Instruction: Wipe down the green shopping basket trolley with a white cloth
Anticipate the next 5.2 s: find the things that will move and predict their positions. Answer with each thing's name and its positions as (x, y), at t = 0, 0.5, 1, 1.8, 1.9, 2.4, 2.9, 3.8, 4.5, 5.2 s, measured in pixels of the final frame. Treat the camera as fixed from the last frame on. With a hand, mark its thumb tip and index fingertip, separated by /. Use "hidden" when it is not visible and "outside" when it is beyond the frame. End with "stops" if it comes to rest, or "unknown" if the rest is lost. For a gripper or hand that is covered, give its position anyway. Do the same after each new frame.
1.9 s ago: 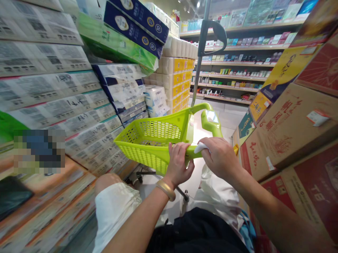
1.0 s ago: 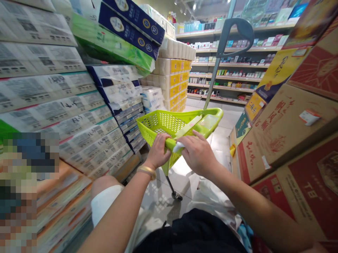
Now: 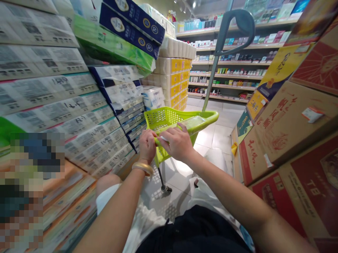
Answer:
green shopping basket trolley: (172, 126) (171, 133) (171, 127) (170, 126) (170, 126) (169, 127) (169, 134) stops
white cloth: (163, 140) (185, 129) (161, 140) (155, 142) (160, 139) (155, 142) (191, 122) hidden (186, 122) (175, 126)
left hand: (150, 134)/(156, 141) (154, 133)/(160, 140) (148, 134)/(155, 141) (147, 134)/(153, 141) (147, 135)/(153, 141) (146, 135)/(153, 141) (146, 135)/(153, 141) (143, 136)/(151, 142) stops
right hand: (159, 138)/(161, 139) (181, 127)/(179, 127) (159, 139)/(158, 138) (151, 142)/(151, 139) (158, 139)/(157, 138) (152, 142)/(151, 139) (188, 121)/(186, 120) (176, 120)/(178, 126) (186, 118)/(185, 124) (186, 118)/(184, 123)

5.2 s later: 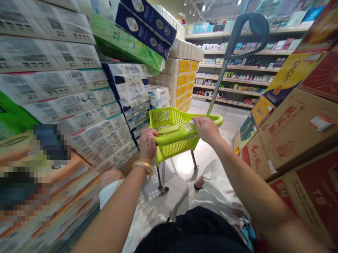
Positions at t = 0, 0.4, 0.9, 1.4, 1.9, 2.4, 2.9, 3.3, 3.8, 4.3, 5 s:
green shopping basket trolley: (175, 133) (170, 132) (174, 132) (174, 133) (172, 134) (174, 133) (173, 134) (170, 123) (173, 133) stops
white cloth: (182, 126) (176, 128) (193, 122) (190, 123) (178, 127) (184, 124) (192, 123) (168, 131) (185, 124) (183, 125) (178, 127)
right hand: (194, 118)/(191, 123) (173, 125)/(173, 129) (193, 118)/(190, 122) (191, 119)/(189, 123) (177, 125)/(174, 128) (183, 123)/(180, 124) (192, 119)/(190, 123) (166, 129)/(166, 134) (185, 121)/(183, 126) (184, 122)/(182, 126) (179, 124)/(177, 127)

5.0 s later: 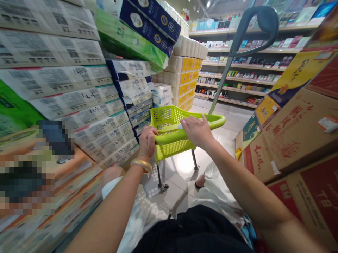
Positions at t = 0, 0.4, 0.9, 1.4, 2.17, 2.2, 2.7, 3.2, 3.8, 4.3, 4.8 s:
white cloth: (181, 125) (182, 124) (200, 119) (189, 121) (204, 126) (204, 126) (199, 127) (179, 126) (193, 130) (190, 132) (176, 133)
left hand: (151, 131)/(157, 138) (151, 131)/(157, 138) (151, 131)/(157, 139) (148, 132)/(154, 140) (144, 133)/(151, 141) (143, 133)/(151, 141) (134, 124)/(141, 122) (175, 119)/(178, 118) (173, 122)/(173, 128) (171, 123)/(172, 128) (170, 124)/(172, 127)
right hand: (182, 122)/(180, 125) (180, 123)/(179, 125) (201, 116)/(198, 120) (187, 120)/(186, 124) (205, 122)/(204, 131) (205, 123)/(204, 131) (198, 125)/(198, 134) (177, 126)/(179, 132) (192, 129)/(187, 130) (189, 130)/(186, 137) (173, 133)/(173, 138)

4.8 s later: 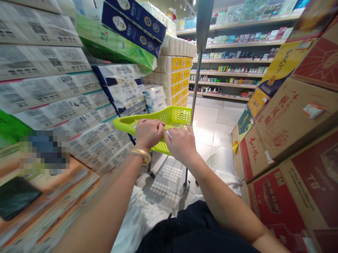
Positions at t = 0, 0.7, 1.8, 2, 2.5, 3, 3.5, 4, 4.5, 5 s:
white cloth: (168, 134) (170, 132) (165, 135) (179, 131) (173, 134) (170, 136) (183, 132) (191, 124) (192, 105) (193, 93)
left hand: (162, 124)/(165, 128) (162, 125)/(166, 128) (160, 125)/(164, 128) (160, 126)/(164, 128) (159, 126)/(163, 128) (158, 126)/(162, 129) (158, 127)/(162, 129) (157, 128)/(160, 130) (156, 128)/(159, 130) (154, 129)/(159, 131)
right hand: (165, 133)/(167, 138) (166, 131)/(169, 136) (162, 135)/(164, 137) (177, 129)/(177, 136) (169, 133)/(171, 139) (167, 135)/(169, 140) (186, 130)/(180, 133) (182, 129)/(190, 117) (180, 108)/(184, 103) (176, 89)/(181, 95)

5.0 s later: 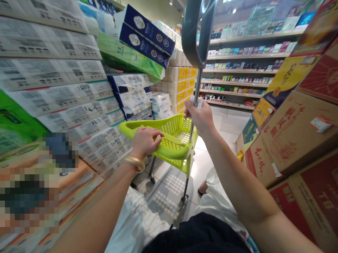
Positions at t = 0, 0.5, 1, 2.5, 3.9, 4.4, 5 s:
green shopping basket trolley: (172, 144) (171, 144) (170, 145) (171, 129) (169, 134) stops
white cloth: (199, 103) (192, 128) (196, 118) (183, 135) outside (176, 93) outside
left hand: (160, 136)/(164, 138) (160, 137)/(164, 138) (161, 137)/(164, 139) (173, 136)/(177, 136) (169, 145)/(169, 152) stops
right hand: (183, 99)/(188, 105) (182, 126)/(186, 130) (184, 114)/(187, 118) (178, 142)/(184, 132) (171, 0)/outside (170, 99)/(172, 81) outside

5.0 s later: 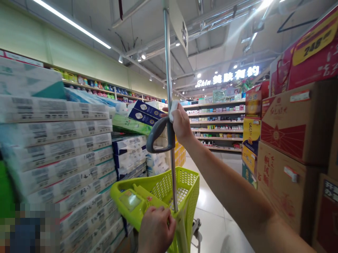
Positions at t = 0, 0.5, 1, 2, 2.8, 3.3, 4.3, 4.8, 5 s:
green shopping basket trolley: (166, 197) (167, 199) (166, 199) (165, 198) (167, 201) (174, 192) (177, 197) stops
white cloth: (174, 110) (174, 136) (173, 165) (174, 192) (177, 208) (172, 204) (176, 216) (176, 222) (175, 217)
left hand: (168, 214)/(169, 223) (166, 213)/(167, 223) (168, 214)/(167, 222) (168, 214)/(166, 222) (165, 216)/(163, 225) (158, 215)/(158, 224) (168, 222)/(168, 217) (169, 223)/(170, 216) (167, 221)/(170, 214)
right hand: (172, 106)/(168, 106) (171, 137)/(167, 137) (171, 169)/(169, 162) (172, 200)/(169, 189) (177, 216)/(177, 216) (173, 210)/(169, 202) (167, 219)/(168, 210) (167, 219)/(165, 219) (178, 207)/(173, 192)

